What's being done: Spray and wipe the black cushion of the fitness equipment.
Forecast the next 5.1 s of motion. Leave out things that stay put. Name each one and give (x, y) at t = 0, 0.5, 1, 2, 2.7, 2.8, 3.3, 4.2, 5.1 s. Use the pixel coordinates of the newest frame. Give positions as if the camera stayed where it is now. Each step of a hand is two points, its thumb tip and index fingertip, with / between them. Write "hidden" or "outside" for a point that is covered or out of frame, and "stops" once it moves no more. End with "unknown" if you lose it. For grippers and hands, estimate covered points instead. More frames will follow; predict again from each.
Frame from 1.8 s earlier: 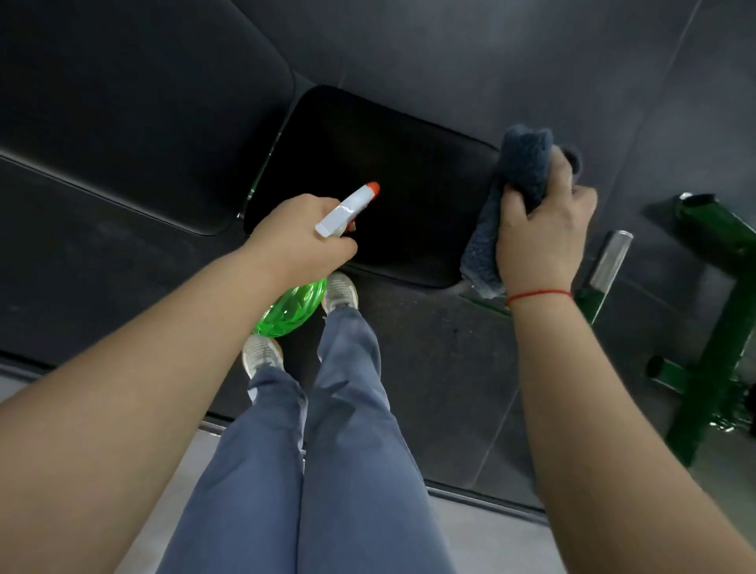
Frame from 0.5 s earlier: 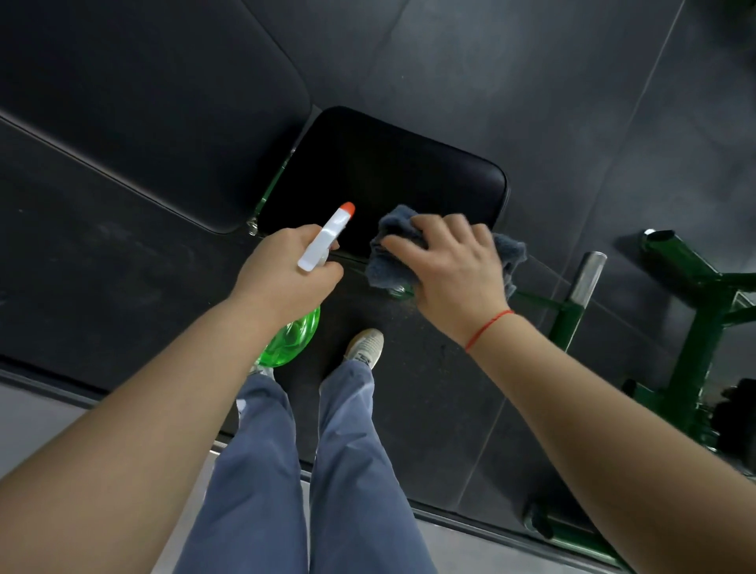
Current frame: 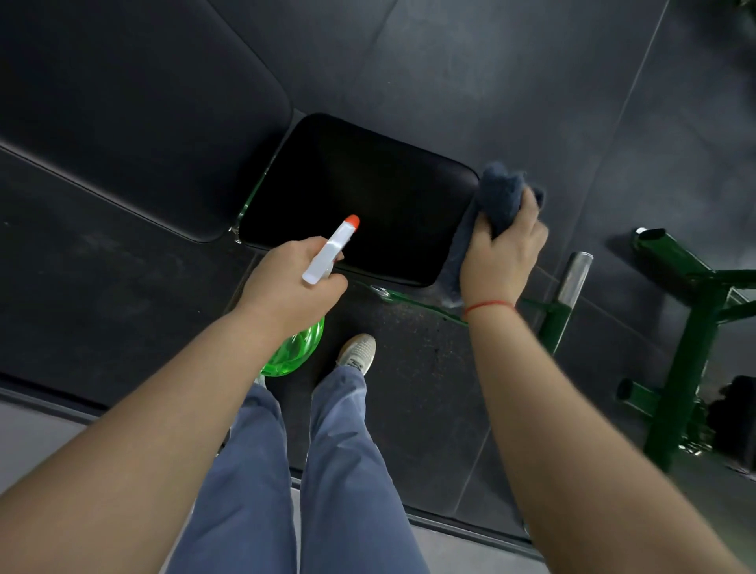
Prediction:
green spray bottle: (308, 302) (275, 315) (179, 326) (133, 313) (109, 316) (105, 330) (163, 373) (217, 379) (138, 344)
blue-gray cloth: (488, 225) (453, 289) (322, 281) (291, 243) (281, 243) (272, 239) (296, 245) (367, 250) (315, 226)
left hand: (335, 278)/(333, 278) (307, 286)/(312, 273) (214, 295)/(215, 294) (164, 281)/(143, 280) (129, 282)/(122, 281) (128, 293)/(120, 292) (184, 331)/(163, 347) (226, 343)/(226, 333) (154, 307)/(158, 304)
right hand: (482, 216)/(518, 188) (457, 278)/(502, 278) (340, 283)/(373, 312) (265, 264)/(245, 241) (251, 283)/(248, 274) (249, 287)/(238, 266) (276, 294)/(273, 291) (337, 305)/(332, 311) (280, 258)/(277, 269)

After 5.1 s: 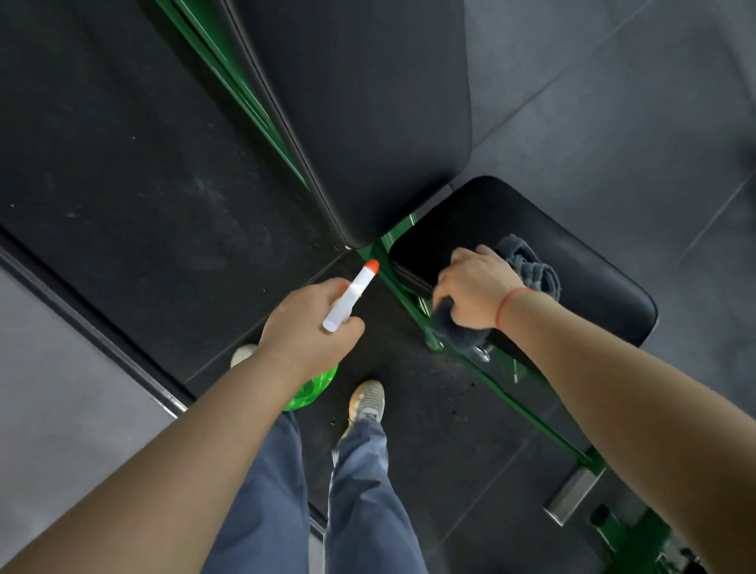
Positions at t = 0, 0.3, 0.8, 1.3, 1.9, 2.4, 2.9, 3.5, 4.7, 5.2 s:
green spray bottle: (324, 338) (296, 337) (280, 327) (304, 243) (372, 191) (337, 159) (347, 145) (347, 121) (378, 94) (381, 118)
blue-gray cloth: (499, 288) (407, 241) (466, 299) (436, 211) (469, 164) (438, 135) (439, 20) (456, 128) outside (468, 139)
left hand: (355, 310)/(352, 306) (325, 310)/(322, 309) (315, 297)/(312, 294) (323, 205)/(311, 209) (385, 168)/(381, 160) (356, 136)/(353, 128) (366, 111)/(361, 105) (367, 91)/(364, 87) (396, 78)/(398, 66) (400, 103)/(404, 92)
right hand: (451, 302)/(434, 307) (388, 262)/(361, 245) (449, 304)/(413, 296) (433, 196)/(451, 158) (479, 145)/(522, 141) (447, 114)/(483, 121) (435, 26)/outside (472, 123)/(502, 106) outside (488, 122)/(498, 119)

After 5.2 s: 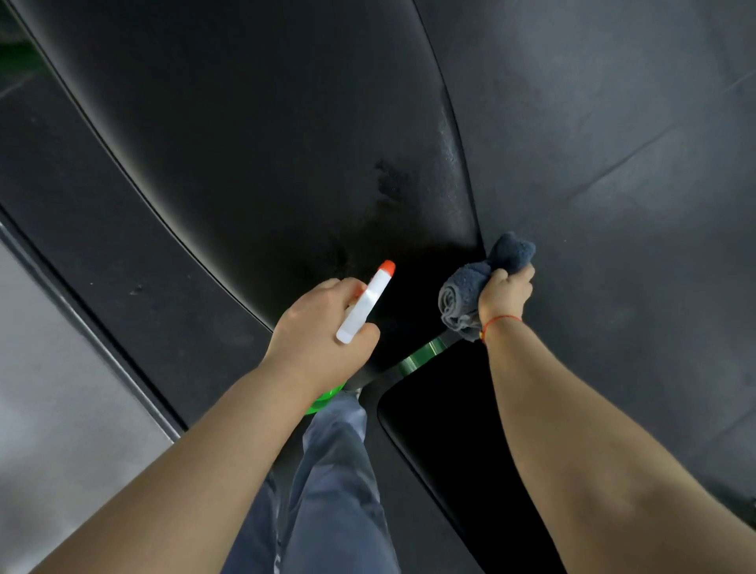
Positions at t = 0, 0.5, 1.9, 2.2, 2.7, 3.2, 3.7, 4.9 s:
green spray bottle: (337, 344) (276, 373) (148, 370) (146, 365) (166, 311) (169, 315) (166, 311) (133, 289)
blue-gray cloth: (482, 284) (399, 342) (356, 352) (311, 288) (384, 306) (401, 326) (315, 226) (449, 149)
left hand: (365, 320)/(365, 318) (315, 357)/(316, 344) (191, 346)/(186, 337) (192, 341)/(185, 331) (204, 300)/(218, 260) (217, 306)/(226, 256) (200, 295)/(212, 252) (160, 267)/(172, 246)
right hand: (504, 274)/(521, 263) (422, 338)/(445, 338) (369, 343)/(407, 342) (304, 294)/(344, 247) (400, 301)/(437, 280) (413, 328)/(448, 309) (310, 255)/(330, 188) (454, 133)/(485, 115)

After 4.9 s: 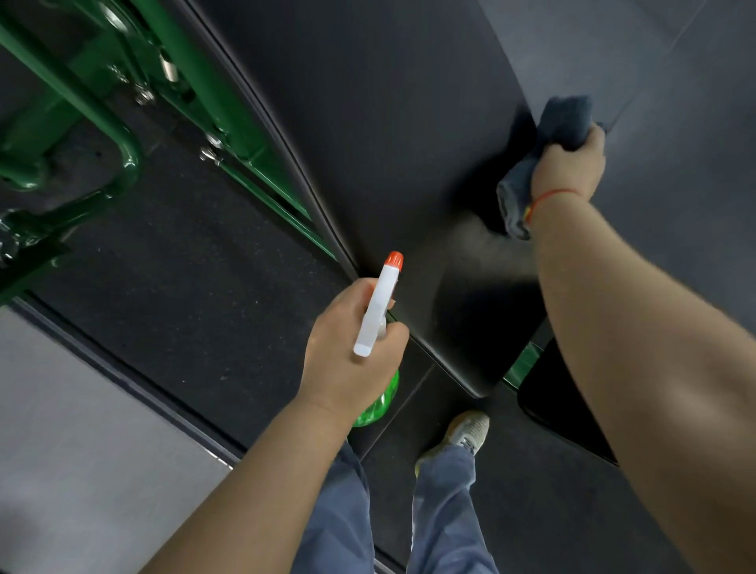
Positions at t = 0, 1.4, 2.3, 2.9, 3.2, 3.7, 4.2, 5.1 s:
green spray bottle: (371, 346) (285, 423) (252, 431) (251, 427) (258, 423) (269, 410) (256, 344) (191, 118)
blue-gray cloth: (543, 163) (426, 310) (341, 245) (414, 336) (351, 270) (450, 350) (447, 109) outside
left hand: (386, 321)/(390, 302) (301, 389)/(297, 375) (267, 396)/(262, 381) (263, 394)/(260, 378) (272, 392)/(266, 383) (292, 375)/(291, 353) (282, 302)/(282, 277) (226, 37)/(232, 32)
right hand: (553, 150)/(565, 129) (437, 300)/(477, 277) (331, 285)/(292, 255) (390, 376)/(387, 366) (324, 300)/(310, 280) (421, 376)/(408, 378) (460, 140)/(453, 70) outside

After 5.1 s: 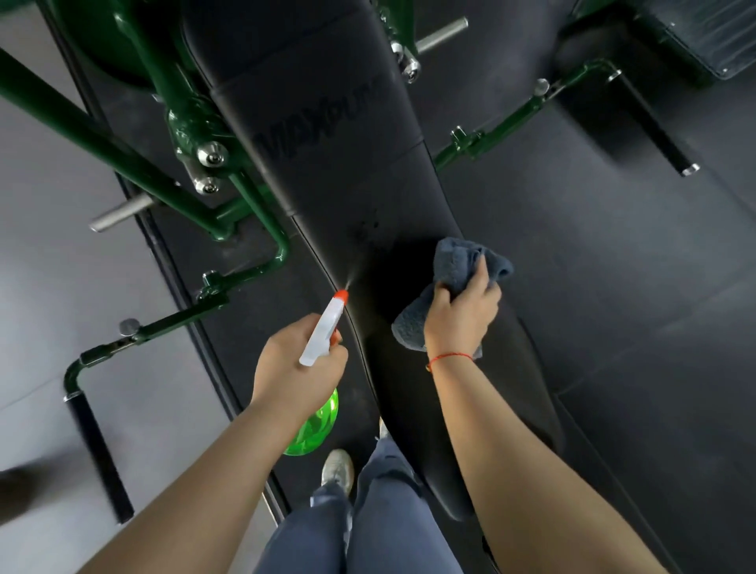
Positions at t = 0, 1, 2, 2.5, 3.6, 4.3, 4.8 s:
green spray bottle: (313, 376) (259, 207) (258, 196) stops
blue-gray cloth: (449, 290) (368, 239) (358, 222) (430, 149) (478, 257) (488, 271) (471, 244)
left hand: (334, 347)/(336, 347) (285, 180)/(299, 123) (282, 168)/(295, 138) (288, 173)/(292, 131) (287, 173)/(298, 136) (289, 175)/(287, 148) (285, 176)/(287, 144)
right hand: (450, 286)/(488, 259) (361, 267)/(341, 224) (362, 240)/(333, 213) (428, 113)/(432, 113) (484, 225)/(477, 239) (491, 239)/(485, 250) (474, 201)/(475, 218)

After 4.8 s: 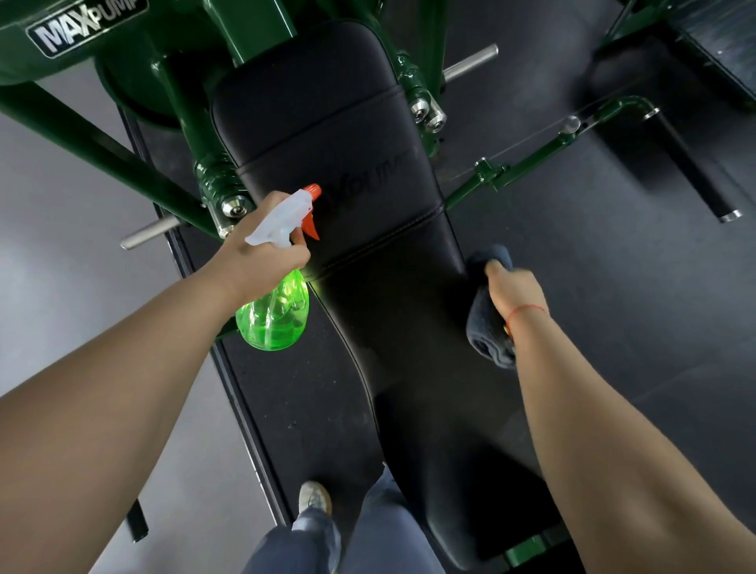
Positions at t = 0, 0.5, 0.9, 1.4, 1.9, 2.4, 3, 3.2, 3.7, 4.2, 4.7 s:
green spray bottle: (276, 271) (277, 270) (277, 271) (277, 272) (276, 272) (253, 269) (120, 307) (115, 316) (151, 351) (178, 368) (201, 367)
blue-gray cloth: (489, 305) (483, 286) (532, 369) (469, 249) (470, 321) (432, 374) (291, 265) (327, 321) (343, 360) (378, 389) (335, 316)
left hand: (303, 252)/(307, 220) (304, 253)/(307, 224) (305, 252)/(306, 224) (305, 249)/(310, 211) (301, 246)/(318, 206) (286, 251)/(299, 234) (140, 288)/(153, 280) (138, 295)/(152, 281) (173, 330)/(181, 320) (211, 347)/(199, 344) (231, 348)/(223, 343)
right hand: (494, 264)/(494, 278) (488, 251)/(495, 256) (539, 341)/(544, 344) (470, 207)/(466, 216) (457, 325)/(494, 304) (435, 365)/(475, 380) (280, 297)/(276, 247) (305, 332)/(302, 323) (308, 372)/(308, 354) (334, 401)/(347, 393) (325, 344)/(327, 306)

